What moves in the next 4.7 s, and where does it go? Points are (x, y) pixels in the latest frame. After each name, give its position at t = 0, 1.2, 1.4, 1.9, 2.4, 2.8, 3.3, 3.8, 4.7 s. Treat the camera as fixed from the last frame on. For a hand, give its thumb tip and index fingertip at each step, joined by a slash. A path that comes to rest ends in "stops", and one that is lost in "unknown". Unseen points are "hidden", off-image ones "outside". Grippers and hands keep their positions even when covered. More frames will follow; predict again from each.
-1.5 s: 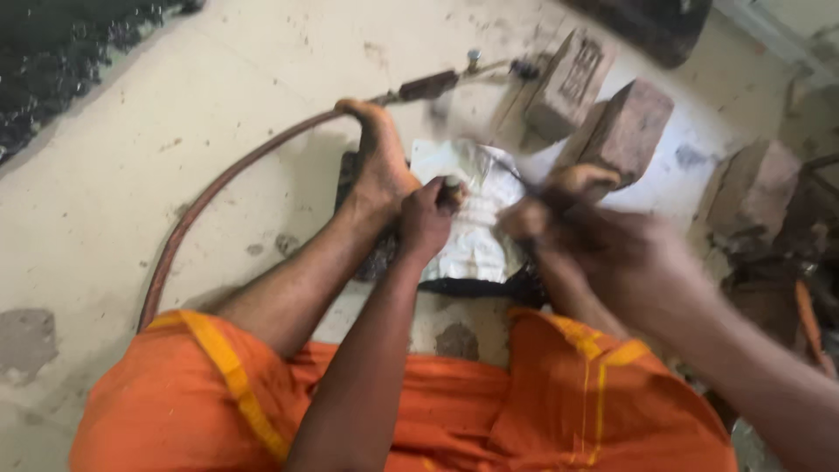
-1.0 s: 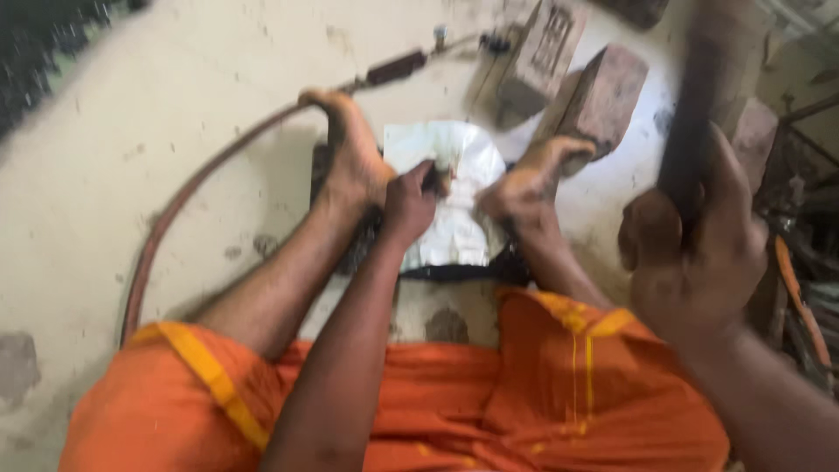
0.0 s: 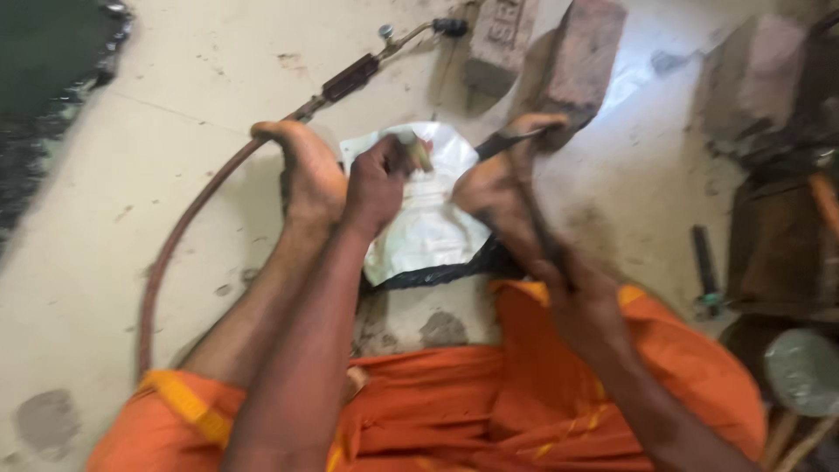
hammer with dark wooden handle: (537, 223) (565, 215) (561, 218) (552, 225) (650, 255) (548, 241) (589, 231) (546, 258) (522, 267)
short metal punch: (416, 151) (447, 178) (453, 178) (451, 181) (453, 185) (458, 186) (460, 194) (457, 194) (469, 208)
left hand: (416, 156)/(416, 133) (452, 196)/(452, 177) (452, 198)/(454, 175) (453, 197)/(457, 177) (452, 195)/(459, 180) (457, 191)/(469, 178) (443, 197)/(470, 183) (459, 195)/(468, 176) (455, 209)/(469, 194)
right hand: (542, 268)/(549, 241) (565, 269)/(557, 270) (583, 265)/(571, 269) (556, 268)/(555, 256) (528, 282)/(533, 260) (547, 301)/(561, 267) (576, 293)/(572, 292) (538, 313)/(550, 284) (525, 322)/(537, 294)

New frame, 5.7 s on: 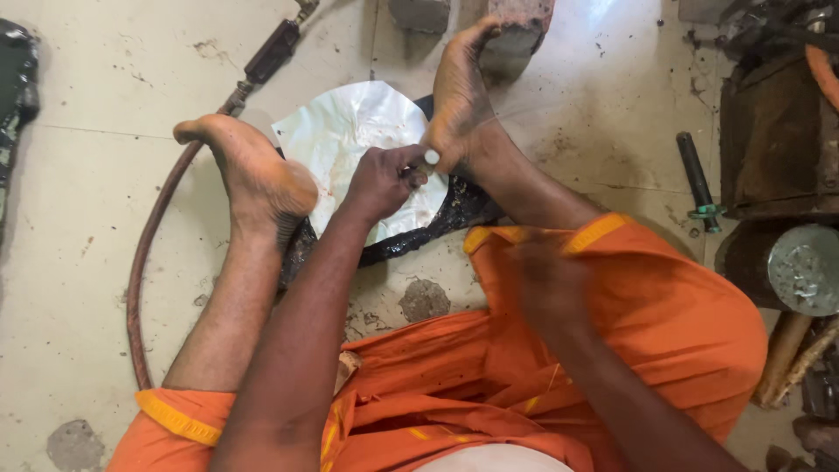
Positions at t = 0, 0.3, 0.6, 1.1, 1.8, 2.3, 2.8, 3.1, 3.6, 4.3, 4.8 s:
hammer with dark wooden handle: (572, 184) (602, 172) (567, 201) (525, 229) outside (369, 102) (352, 12) (333, 100) (342, 0) (381, 29) (407, 49)
short metal punch: (426, 163) (428, 163) (327, 153) (287, 184) (341, 136) (342, 133) (337, 144) (350, 132) (354, 129) (351, 134) (360, 133)
left hand: (425, 178)/(429, 155) (425, 175)/(431, 150) (339, 164)/(326, 143) (300, 181)/(258, 163) (352, 148)/(314, 122) (349, 138)/(292, 115) (331, 140)/(275, 110) (350, 140)/(307, 112) (358, 131)/(358, 117) (355, 148)/(351, 124) (362, 144)/(351, 118)
right hand: (525, 258)/(522, 245) (547, 240)/(550, 217) (555, 262)/(551, 244) (544, 281)/(538, 257) (343, 48)/(323, 13) (444, 61)/(427, 43) (405, 34)/(431, 8) (379, 71)/(381, 52) (351, 51)/(371, 24) outside (409, 65)/(397, 27)

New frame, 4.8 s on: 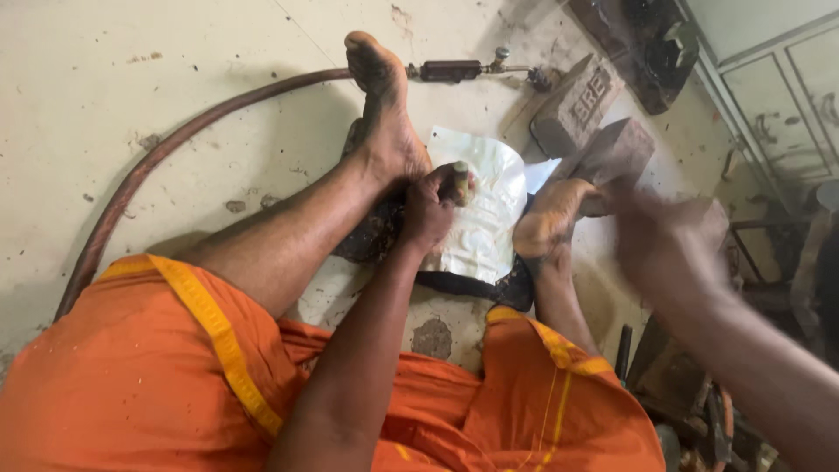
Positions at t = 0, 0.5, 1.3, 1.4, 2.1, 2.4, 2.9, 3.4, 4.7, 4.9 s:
hammer with dark wooden handle: (623, 197) (823, 111) (804, 222) (564, 226) (596, 237) (611, 245) (537, 228) (555, 230) (631, 297) (541, 284)
short metal punch: (461, 182) (458, 187) (468, 194) (472, 194) (472, 198) (437, 155) (450, 184) (445, 184) (479, 205) (479, 206)
left hand: (453, 190)/(468, 168) (452, 198)/(470, 180) (462, 203)/(477, 185) (468, 202)/(478, 185) (456, 202)/(482, 188) (442, 169)/(453, 152) (449, 192)/(459, 181) (441, 187)/(451, 173) (470, 208)/(486, 198) (470, 208)/(481, 202)
right hand: (623, 209)/(620, 178) (716, 177)/(710, 187) (678, 240)/(694, 210) (603, 256)/(616, 226) (599, 306)/(619, 273) (595, 304)/(609, 281) (567, 288)/(561, 265) (575, 279)/(579, 257) (587, 329)/(581, 320) (551, 326)/(555, 313)

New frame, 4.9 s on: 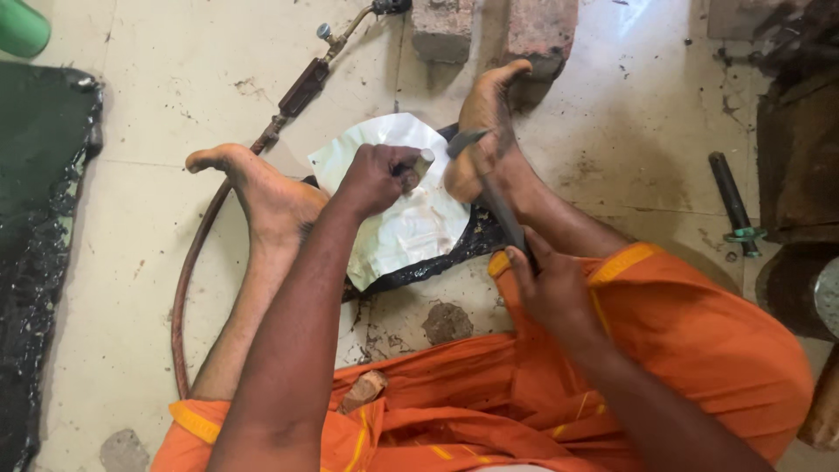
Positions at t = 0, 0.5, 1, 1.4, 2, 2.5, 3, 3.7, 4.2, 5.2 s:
hammer with dark wooden handle: (498, 207) (607, 152) (503, 202) (541, 187) (539, 330) (722, 428) outside (498, 457) (540, 388) (575, 337)
short metal punch: (419, 165) (428, 167) (431, 171) (388, 139) (330, 327) outside outside (185, 299) (266, 182) hidden
left hand: (411, 175)/(420, 160) (422, 173)/(434, 156) (416, 175)/(438, 161) (386, 144)/(392, 132) (324, 320)/(342, 328) outside outside (208, 295)/(193, 291) (276, 194)/(263, 185) (306, 406)/(299, 415)
right hand: (537, 242)/(538, 224) (560, 227)/(553, 214) (541, 236)/(540, 241) (550, 236)/(544, 226) (540, 379)/(531, 352) (675, 459)/(659, 410) outside outside/(533, 458) (572, 426)/(555, 414) (573, 358)/(570, 361)

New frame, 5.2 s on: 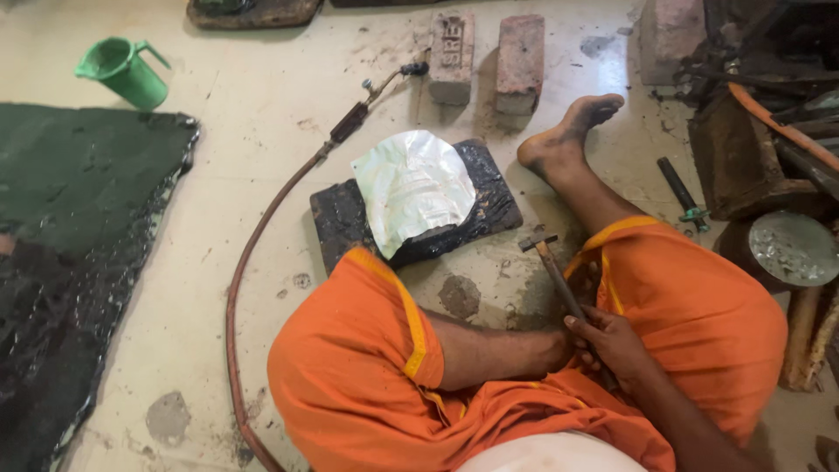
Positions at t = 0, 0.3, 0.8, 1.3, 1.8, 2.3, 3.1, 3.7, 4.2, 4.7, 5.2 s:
hammer with dark wooden handle: (566, 296) (542, 302) (561, 293) stops
embossed silver metal sheet: (413, 190) (413, 190) (413, 190) (413, 190) (413, 190) (415, 200) (429, 225) (423, 224) (442, 232) (444, 231) (590, 124)
black pitch-coated board with green mould: (426, 240) (426, 240) (426, 240) (426, 240) (426, 240) (435, 253) (398, 281) stops
small wooden block: (391, 347) (391, 347) (424, 296) (623, 205) (695, 222) (685, 225) stops
left hand: (330, 405)/(321, 417) (330, 414)/(322, 423) (324, 431)/(315, 437) (269, 393)/(250, 391) (374, 218)/(334, 172) (383, 243)/(343, 194) (383, 221)/(354, 212) (383, 214)/(363, 204) (385, 230)/(387, 215) (389, 233)/(391, 216) (367, 203)/(360, 194)
right hand: (568, 320)/(567, 326) (559, 323)/(556, 321) (449, 310)/(424, 302) (626, 231)/(638, 216) (702, 232)/(718, 203) (503, 222)/(523, 196) (476, 266)/(489, 227) (454, 272)/(483, 209) (521, 257)/(531, 248) (509, 235)/(516, 239) (700, 167)/(698, 166)

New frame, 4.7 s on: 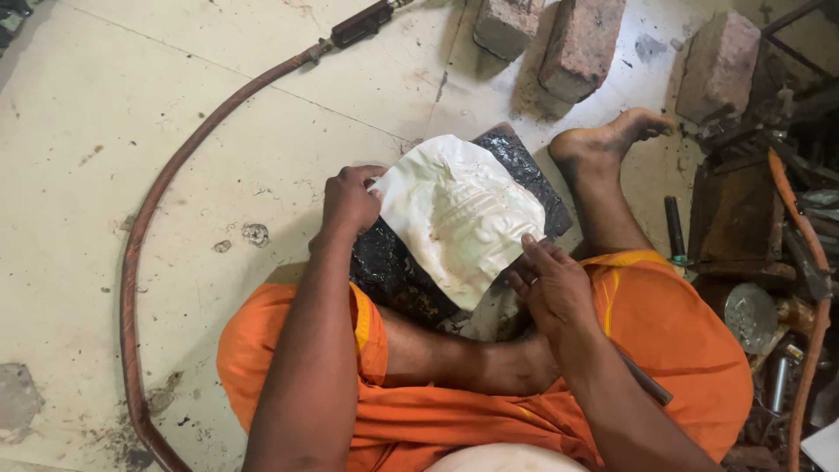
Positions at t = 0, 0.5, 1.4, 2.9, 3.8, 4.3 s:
hammer with dark wooden handle: (637, 375) (637, 375) (637, 375) (580, 323) (566, 221) (570, 214)
embossed silver metal sheet: (459, 216) (662, 153) (465, 221) (440, 211) (458, 205) (439, 186)
black pitch-coated board with green mould: (400, 269) (400, 269) (400, 269) (384, 262) (451, 273) (457, 252)
left hand: (378, 190)/(384, 169) (368, 149)/(357, 132) (402, 172)/(394, 154) (392, 262)/(321, 208) (423, 245)/(403, 196) (433, 239)/(464, 215)
right hand: (528, 242)/(531, 247) (739, 236)/(736, 234) (532, 296)/(548, 281) (564, 346)/(566, 312) (534, 243)/(547, 235) (525, 234)/(530, 230)

